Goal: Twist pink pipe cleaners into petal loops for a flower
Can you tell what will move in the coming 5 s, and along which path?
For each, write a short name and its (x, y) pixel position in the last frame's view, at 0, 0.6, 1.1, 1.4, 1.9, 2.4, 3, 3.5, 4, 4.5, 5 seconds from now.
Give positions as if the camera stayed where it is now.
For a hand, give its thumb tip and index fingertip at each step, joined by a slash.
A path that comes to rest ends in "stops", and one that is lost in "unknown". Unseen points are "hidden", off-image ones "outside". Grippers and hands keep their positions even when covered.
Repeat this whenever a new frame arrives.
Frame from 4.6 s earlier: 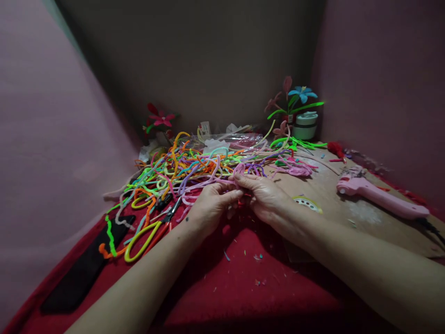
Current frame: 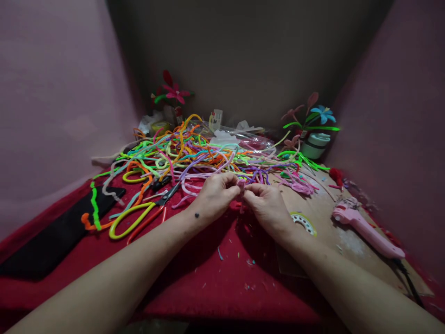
pink pipe cleaner petal: (241, 190) (239, 191) (240, 194) (242, 195) (242, 202) (240, 203) (246, 188) (244, 191) (240, 196) (239, 195) (255, 179)
left hand: (243, 186)/(242, 194) (237, 184)/(235, 194) (244, 186)/(241, 191) (247, 185)/(246, 189) (246, 187)/(243, 193) (244, 185)/(244, 191) (245, 193)/(243, 195) (244, 188)/(242, 194) (243, 191)/(246, 194) (242, 186)/(242, 189) (251, 191)/(249, 200)
right hand: (244, 193)/(240, 201) (239, 190)/(239, 199) (238, 195)/(243, 203) (239, 198)/(247, 205) (235, 197)/(244, 208) (236, 198)/(244, 209) (243, 188)/(245, 195) (242, 197)/(247, 203) (236, 201)/(248, 210) (238, 199)/(241, 205) (251, 180)/(256, 181)

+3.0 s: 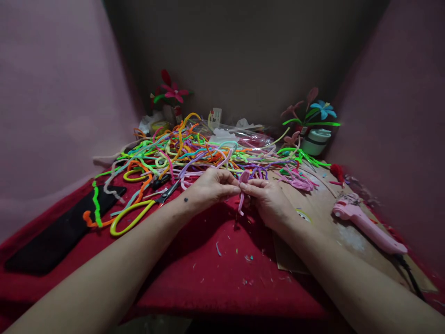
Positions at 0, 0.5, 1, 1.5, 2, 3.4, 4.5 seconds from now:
pink pipe cleaner petal: (243, 185) (242, 188) (238, 193) (236, 191) (253, 176) (247, 177) (239, 184)
right hand: (241, 184)/(242, 192) (240, 193)/(245, 199) (234, 198)/(245, 207) (235, 196)/(239, 202) (248, 176)/(253, 177) (245, 185)/(246, 183) (241, 188)/(245, 192)

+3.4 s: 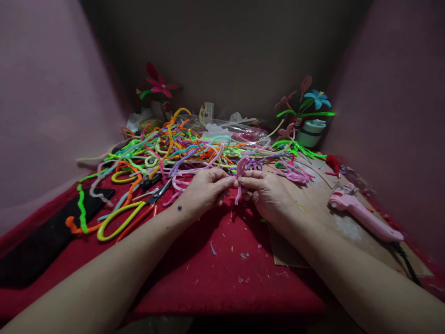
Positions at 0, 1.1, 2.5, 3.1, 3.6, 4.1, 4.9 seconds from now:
pink pipe cleaner petal: (240, 173) (232, 179) (233, 188) (233, 188) (235, 190) (231, 193) (232, 183)
left hand: (240, 179)/(236, 188) (235, 177)/(234, 182) (235, 177)/(234, 180) (238, 179)/(236, 181) (237, 178)/(238, 180) (233, 178)/(234, 185) (234, 171)/(233, 178)
right hand: (238, 181)/(239, 179) (234, 184)/(238, 188) (232, 189)/(236, 193) (232, 185)/(236, 187) (230, 186)/(229, 188) (226, 193)/(228, 200) (231, 188)/(230, 189)

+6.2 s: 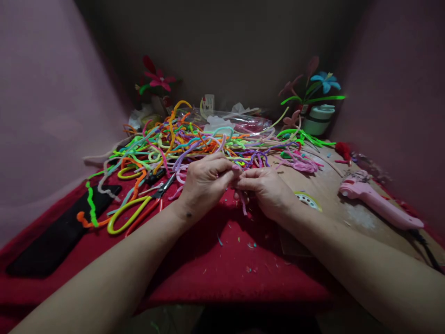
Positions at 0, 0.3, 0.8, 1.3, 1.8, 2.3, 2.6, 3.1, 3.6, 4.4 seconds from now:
pink pipe cleaner petal: (238, 177) (238, 181) (233, 177) (236, 174) (236, 175) (231, 176) (238, 167) stops
left hand: (237, 170)/(240, 178) (237, 170)/(238, 176) (233, 161)/(234, 172) (237, 162)/(235, 170) (237, 161)/(235, 167) (236, 165)/(232, 172) (243, 168)/(236, 171) (240, 175)/(235, 174) (236, 176)/(233, 179) (237, 176)/(233, 180)
right hand: (235, 186)/(239, 192) (236, 188)/(239, 194) (234, 186)/(241, 191) (236, 184)/(239, 188) (237, 179)/(234, 181) (230, 185)/(234, 194) (238, 177)/(235, 182) (238, 178)/(239, 174) stops

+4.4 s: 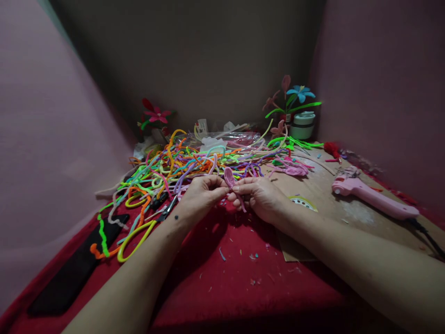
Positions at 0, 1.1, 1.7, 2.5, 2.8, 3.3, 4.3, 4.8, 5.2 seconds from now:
pink pipe cleaner petal: (230, 181) (237, 179) (233, 179) (236, 179) (239, 178) (240, 175) (237, 175) stops
left hand: (231, 190)/(228, 194) (234, 194)/(235, 197) (233, 188)/(230, 195) (236, 188)/(231, 197) (234, 191)/(231, 200) (233, 186)/(232, 190) (234, 185)/(238, 198) (232, 192)/(231, 203) (243, 189)/(238, 200)
right hand: (233, 191)/(232, 189) (230, 188)/(240, 193) (230, 186)/(230, 187) (234, 183)/(236, 188) (235, 185)/(236, 191) (234, 184)/(237, 187) (235, 180)/(237, 187) (234, 184)/(234, 190) (236, 180)/(235, 182)

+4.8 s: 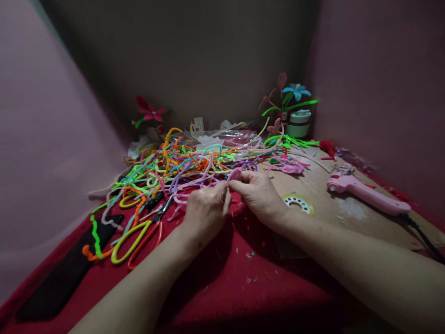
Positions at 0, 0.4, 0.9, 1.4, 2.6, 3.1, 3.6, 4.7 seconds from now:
left hand: (227, 191)/(226, 202) (238, 188)/(233, 199) (232, 193)/(231, 200) (232, 193)/(233, 200) (232, 195)/(234, 201) (232, 194)/(233, 201) (235, 185)/(235, 192) (228, 194)/(227, 201)
right hand: (229, 183)/(229, 189) (231, 179)/(230, 181) (229, 175)/(229, 187) (230, 173)/(228, 184) (240, 160)/(234, 169) (233, 175)/(232, 169) (230, 180)/(225, 169) (232, 189)/(231, 192)

